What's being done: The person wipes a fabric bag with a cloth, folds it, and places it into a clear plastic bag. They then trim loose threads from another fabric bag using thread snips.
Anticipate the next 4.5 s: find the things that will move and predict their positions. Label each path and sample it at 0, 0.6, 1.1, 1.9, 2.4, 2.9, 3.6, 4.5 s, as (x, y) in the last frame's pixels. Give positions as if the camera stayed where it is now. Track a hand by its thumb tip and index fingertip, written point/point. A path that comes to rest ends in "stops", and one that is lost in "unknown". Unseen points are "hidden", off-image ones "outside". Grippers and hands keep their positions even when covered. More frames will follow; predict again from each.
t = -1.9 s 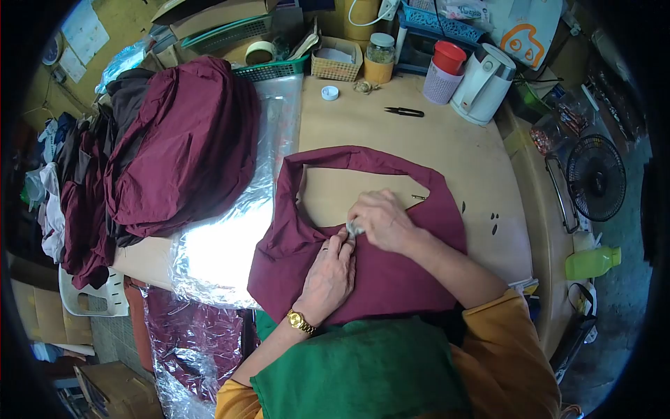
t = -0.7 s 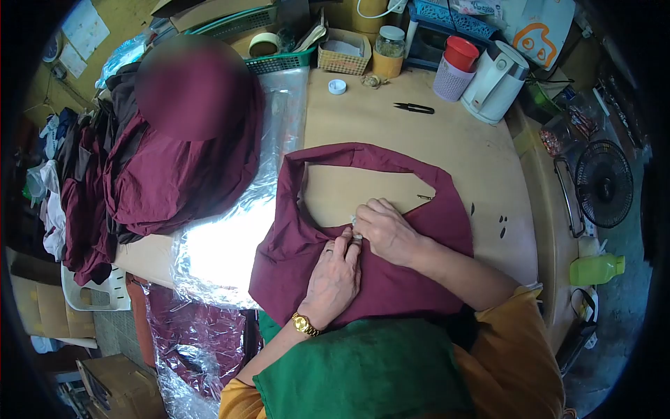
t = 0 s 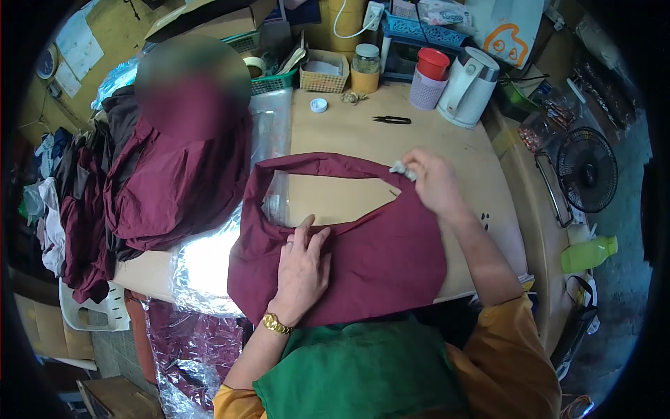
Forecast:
maroon fabric shoulder bag: (351, 267) (311, 279) stops
small white wiping cloth: (402, 170) (384, 186) (369, 200) (356, 204) (353, 194) (348, 195) (350, 187) (356, 206)
left hand: (327, 257)/(326, 230) (355, 233)/(362, 221) (352, 241)/(354, 219) (354, 244)/(359, 217) stops
right hand: (408, 168)/(407, 168) (363, 160)/(369, 150) (378, 197)/(370, 187) (366, 212)/(372, 209) (358, 201)/(361, 199) (357, 192)/(361, 190) (355, 191)/(360, 187) (363, 205)/(365, 205)

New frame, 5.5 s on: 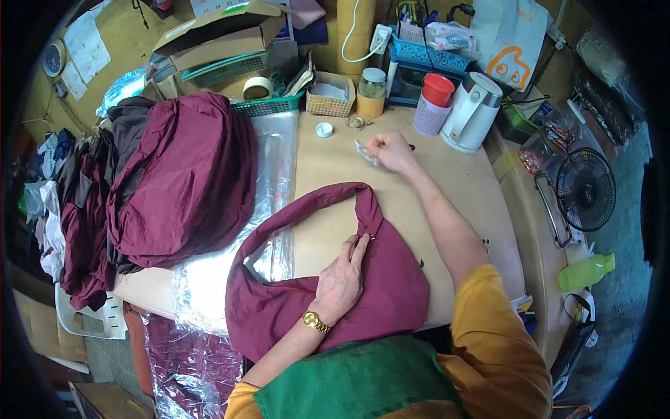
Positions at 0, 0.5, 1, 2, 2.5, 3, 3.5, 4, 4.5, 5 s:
maroon fabric shoulder bag: (312, 300) (337, 306) (369, 287) (374, 301) (357, 288) (349, 275) (364, 323) (360, 345) (369, 378) (352, 351)
small white wiping cloth: (366, 154) (315, 121) stops
left hand: (354, 269)/(364, 236) (354, 250)/(350, 235) (344, 222)/(344, 206) (264, 282)/(262, 287) (286, 342)/(284, 337) (269, 306)/(267, 305) (194, 246)/(200, 252) (226, 309)/(212, 284) (204, 291)/(206, 244) (244, 303)/(251, 307)
right hand: (362, 153)/(366, 152) (335, 207)/(348, 206) (385, 278)/(383, 239) (443, 258)/(438, 257) (441, 298)/(444, 295) (439, 252)/(444, 248) (490, 185)/(495, 195) (524, 195)/(517, 197) (557, 220)/(542, 217) (552, 224)/(540, 225)

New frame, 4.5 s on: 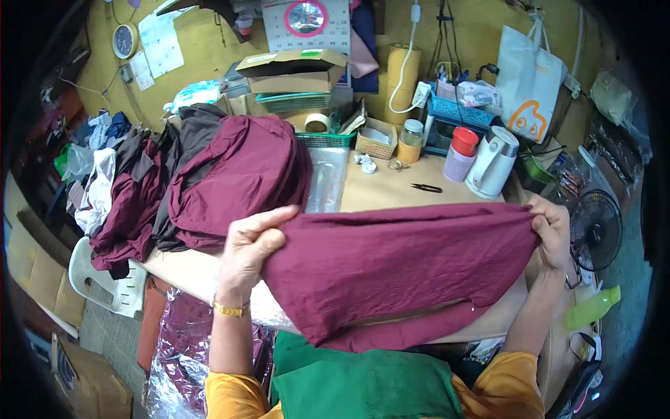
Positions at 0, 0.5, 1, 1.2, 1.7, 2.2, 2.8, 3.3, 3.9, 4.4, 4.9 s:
maroon fabric shoulder bag: (398, 267) (396, 286) (395, 285) (400, 284) (393, 237) (385, 269) (381, 273) (380, 278) (387, 260) (397, 253) (397, 253)
left hand: (283, 235)/(289, 210) (302, 260)/(305, 267) (306, 259)/(295, 249) (314, 281)/(313, 260) (298, 185)/(295, 173) (320, 297)/(328, 277) (353, 273)/(325, 242) (320, 213)/(318, 210) (289, 273)/(278, 253) (260, 298)/(258, 290) (263, 287)/(256, 274)
right hand: (534, 219)/(528, 226) (538, 232)/(532, 239) (529, 232)/(524, 237) (529, 227)/(524, 235) (507, 186)/(506, 179) (453, 294)/(453, 283) (411, 279)/(425, 250) (444, 226)/(448, 215) (401, 264)/(408, 236) (267, 271)/(266, 267) (278, 323)/(269, 314)

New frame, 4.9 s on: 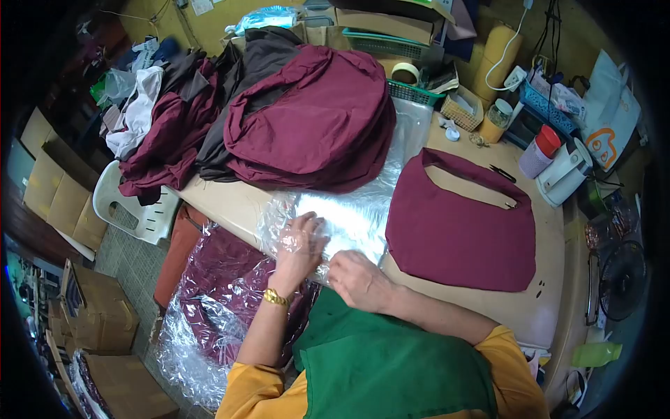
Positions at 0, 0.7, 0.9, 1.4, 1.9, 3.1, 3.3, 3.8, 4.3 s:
clear plastic bag: (333, 220) (334, 219) (334, 218) (322, 222) (322, 223) (278, 273) (315, 296) (355, 308) (395, 294)
left hand: (324, 239)/(320, 223) (288, 221)/(291, 203) (283, 219)/(284, 209) (290, 238)/(292, 246) (317, 233)/(318, 243) (385, 309)/(379, 302) (425, 274)/(414, 241) (426, 267)/(413, 259) (424, 253)/(408, 245)
right hand: (337, 285)/(329, 274) (298, 253)/(304, 217) (298, 241)/(306, 206) (299, 231)/(295, 198) (310, 217)/(310, 204) (352, 279)/(355, 285) (398, 281)/(404, 270) (440, 278)/(445, 272) (466, 250)/(471, 221)

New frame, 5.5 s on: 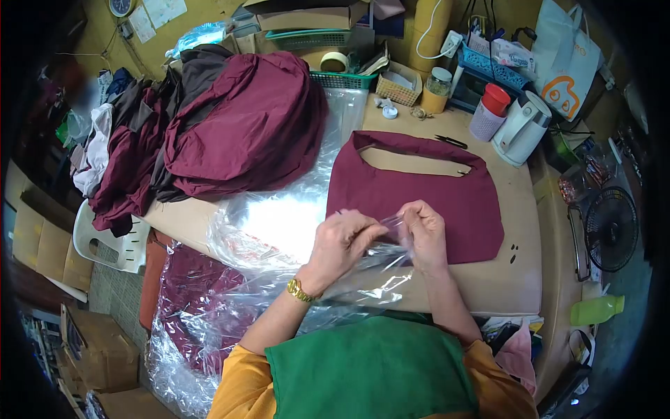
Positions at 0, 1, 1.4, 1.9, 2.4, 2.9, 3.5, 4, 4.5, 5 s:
maroon fabric shoulder bag: (416, 204) (416, 204) (416, 204) (416, 204) (416, 204) (416, 204) (416, 204) (416, 204) (421, 219) (424, 220)
clear plastic bag: (335, 288) (366, 271) (360, 278) (390, 262) (358, 273) (396, 260) (327, 257) (334, 256) (333, 140) (382, 132)
left hand: (382, 230)/(376, 229) (306, 204)/(310, 206) (267, 188)/(287, 190) (314, 269)/(315, 266) (230, 185)/(245, 192) (295, 269)/(294, 267) (226, 190)/(246, 198) (226, 237)/(246, 218) (202, 167)/(194, 126) (404, 203)/(386, 173)
right hand: (406, 206)/(401, 220) (446, 259)/(449, 261) (455, 265)/(453, 268) (504, 226)/(494, 223) (455, 277)/(451, 273) (506, 220)/(498, 229) (417, 272)/(422, 274) (442, 292)/(440, 287) (478, 189)/(475, 164) (433, 252)/(450, 224)

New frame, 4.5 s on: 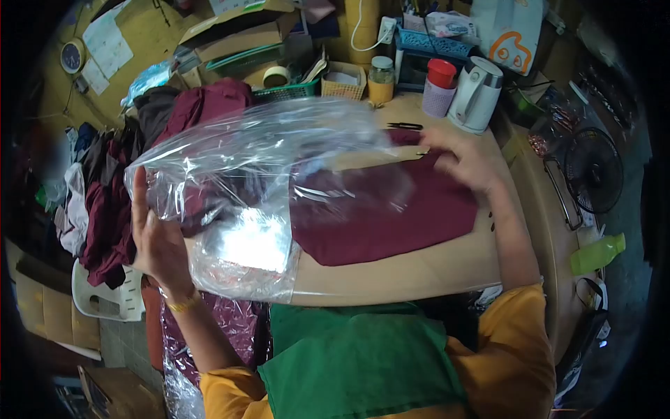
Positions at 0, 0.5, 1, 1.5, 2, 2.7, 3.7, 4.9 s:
maroon fabric shoulder bag: (387, 209) (395, 208) (388, 213) (403, 229) (387, 220) (429, 242) (438, 172) (415, 217)
clear plastic bag: (272, 157) (323, 136) (329, 138) (324, 204) (302, 205) (350, 145) (326, 154) (390, 183)
left hand: (161, 210)/(148, 175) (360, 199)/(336, 174) (381, 225)/(347, 186) (267, 267)/(249, 231) (251, 243)/(251, 252) (285, 130)/(302, 115) (276, 204)/(286, 174) (382, 319)/(384, 309)
right hand: (432, 167)/(425, 143) (405, 239)/(417, 208) (448, 250)/(432, 237) (393, 212)/(388, 200) (369, 203)/(360, 189) (431, 225)/(418, 204) (482, 184)/(485, 166) (382, 228)/(369, 191)

